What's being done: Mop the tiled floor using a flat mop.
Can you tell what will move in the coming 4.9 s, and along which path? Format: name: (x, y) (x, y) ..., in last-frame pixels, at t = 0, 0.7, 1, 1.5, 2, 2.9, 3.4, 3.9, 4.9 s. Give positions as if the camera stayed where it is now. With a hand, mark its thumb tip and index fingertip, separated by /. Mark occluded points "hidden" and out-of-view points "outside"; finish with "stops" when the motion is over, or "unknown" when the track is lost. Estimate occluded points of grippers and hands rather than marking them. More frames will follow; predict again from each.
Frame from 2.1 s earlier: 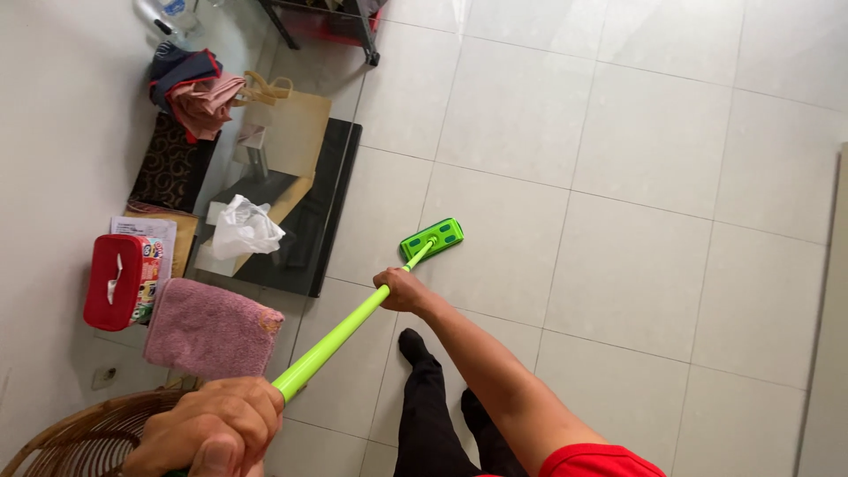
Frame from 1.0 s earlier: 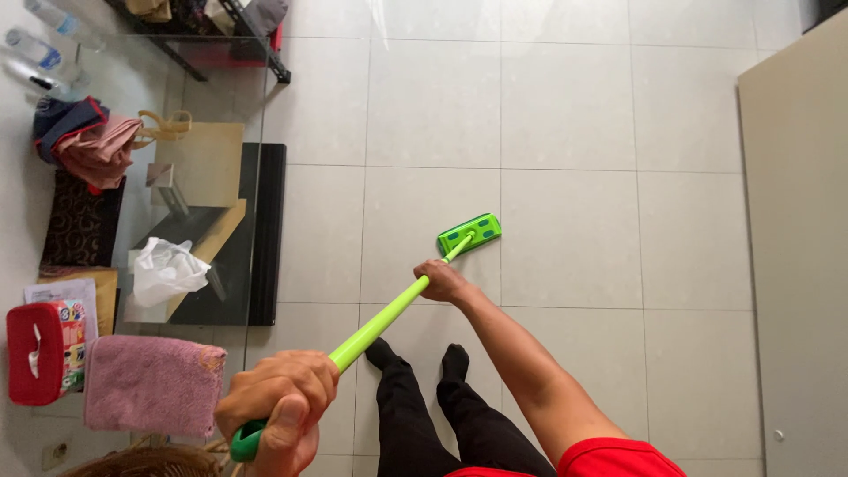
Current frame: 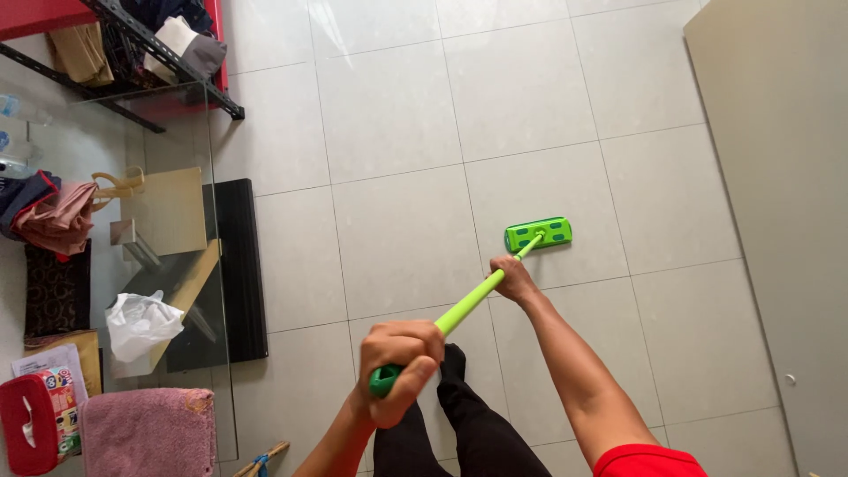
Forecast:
green flat mop: (482, 289) (477, 297) (429, 312) (322, 355) (228, 402) (180, 459) outside (279, 472) (432, 397)
left hand: (421, 362)/(409, 372) (433, 398)/(392, 383) (352, 447)/(312, 423) outside outside outside outside outside outside
right hand: (486, 272)/(495, 274) (471, 281)/(487, 281) (434, 288)/(447, 290) (344, 319)/(356, 321) (270, 359)/(279, 356) (233, 412)/(240, 405) (273, 426)/(278, 418) (328, 412)/(333, 407) (453, 358)/(458, 360)

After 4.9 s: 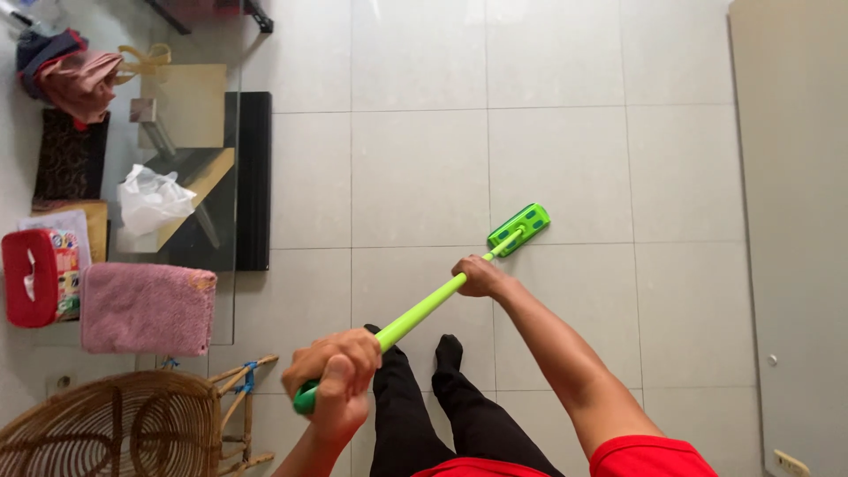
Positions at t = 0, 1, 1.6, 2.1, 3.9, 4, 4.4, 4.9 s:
green flat mop: (444, 291) (511, 306) (418, 341) (321, 372) (242, 431) (179, 460) (161, 459) (127, 465)
left hand: (339, 353)/(347, 386) (492, 407)/(443, 386) outside outside unknown
right hand: (460, 282)/(465, 284) (497, 292)/(511, 292) (417, 314)/(431, 315) (337, 339)/(352, 335) (214, 414)/(223, 410) (205, 417)/(215, 411) (191, 415)/(198, 411) (165, 423)/(171, 416)

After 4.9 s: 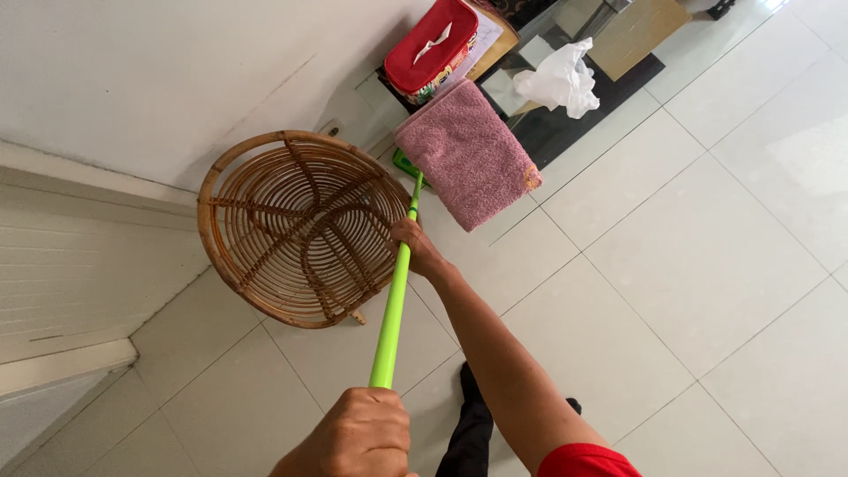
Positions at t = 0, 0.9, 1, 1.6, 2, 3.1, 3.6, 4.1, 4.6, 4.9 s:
green flat mop: (400, 272) (420, 313) (429, 317) (525, 374) (578, 409) outside outside outside (487, 418) (439, 386)
left hand: outside/(370, 463) outside (289, 460)/outside outside outside outside outside outside outside outside
right hand: (387, 246)/(396, 246) (416, 288)/(431, 291) (426, 292)/(441, 295) (506, 335)/(511, 337) (545, 361)/(549, 364) outside outside (557, 412)/(569, 427) (474, 353)/(486, 363) (436, 330)/(446, 338)

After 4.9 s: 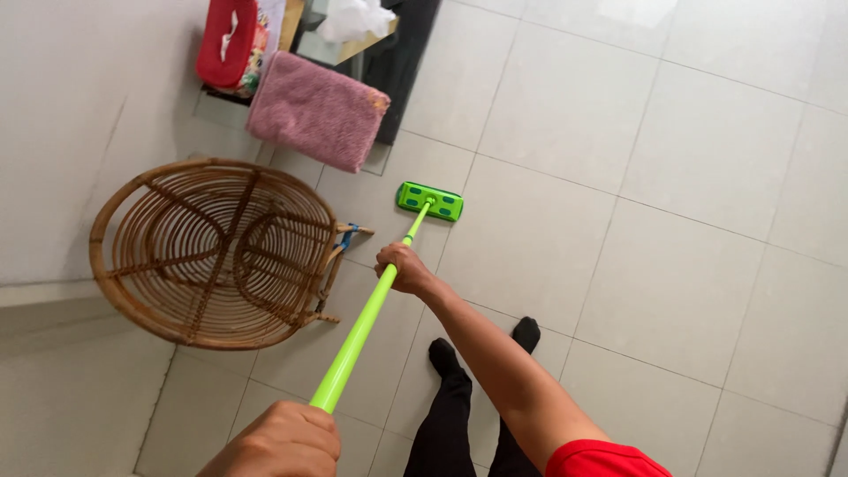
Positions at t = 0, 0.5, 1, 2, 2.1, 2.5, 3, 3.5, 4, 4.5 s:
green flat mop: (380, 290) (335, 314) (375, 333) (560, 328) (580, 331) (648, 353) (682, 396) (627, 396) (527, 392) (450, 381)
left hand: outside outside outside (516, 437)/(495, 461) (555, 441)/(532, 461) (702, 471)/(652, 468) outside outside outside outside
right hand: (379, 269)/(390, 270) (339, 298)/(355, 289) (392, 312)/(399, 310) (544, 303)/(548, 304) (557, 307)/(562, 308) (603, 321)/(611, 326) (614, 347)/(626, 355) (566, 341)/(579, 350) (493, 339)/(509, 345) (433, 330)/(447, 334)

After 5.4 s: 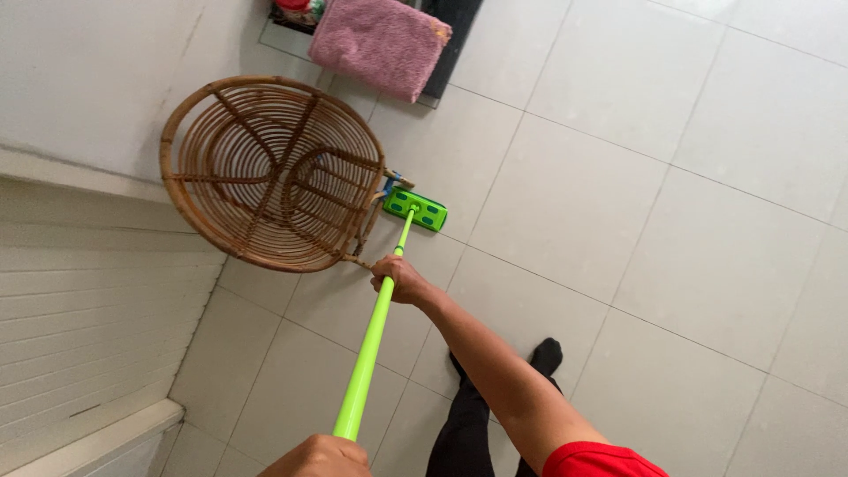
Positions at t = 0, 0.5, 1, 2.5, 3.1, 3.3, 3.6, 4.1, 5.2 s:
green flat mop: (382, 305) (363, 295) (381, 316) (605, 390) (675, 413) (677, 420) (664, 427) (570, 415) (356, 377)
left hand: outside (345, 475)/(308, 474) outside outside outside outside outside outside outside
right hand: (377, 281)/(389, 280) (363, 274)/(370, 273) (384, 296)/(393, 293) (577, 351)/(583, 353) (628, 369)/(638, 374) (629, 371)/(640, 377) (616, 374)/(629, 382) (539, 359)/(553, 365) (365, 327)/(375, 330)

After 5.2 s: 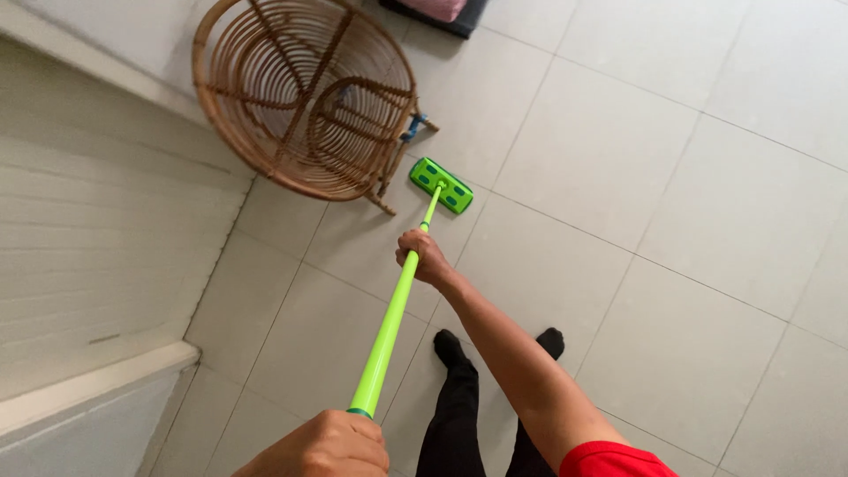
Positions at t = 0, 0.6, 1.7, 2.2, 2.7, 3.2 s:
green flat mop: (404, 281) (370, 290) (433, 338) (501, 361) (574, 369) (640, 395)
right hand: (400, 253)/(411, 254) (373, 265)/(379, 264) (440, 310)/(447, 306) (496, 328)/(503, 326) (556, 337)/(562, 337) (602, 358)/(612, 359)

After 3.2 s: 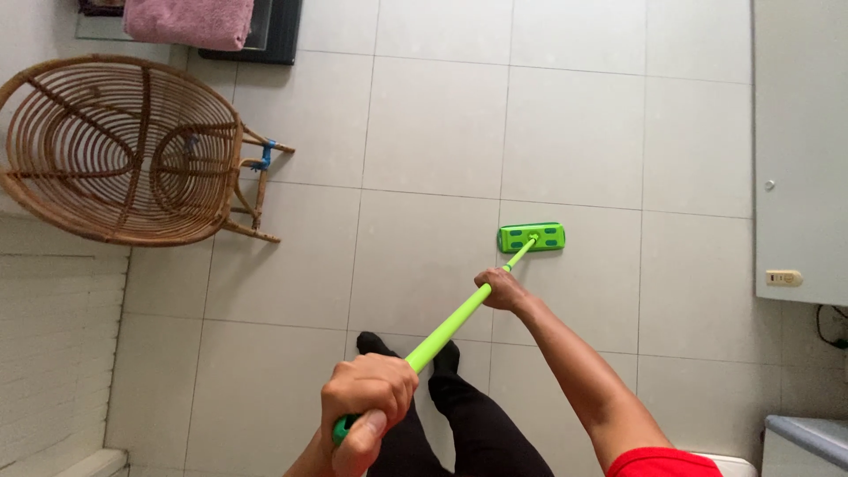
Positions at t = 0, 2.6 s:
green flat mop: (472, 303) (213, 367)
right hand: (481, 296)/(488, 293) (196, 350)/(203, 346)

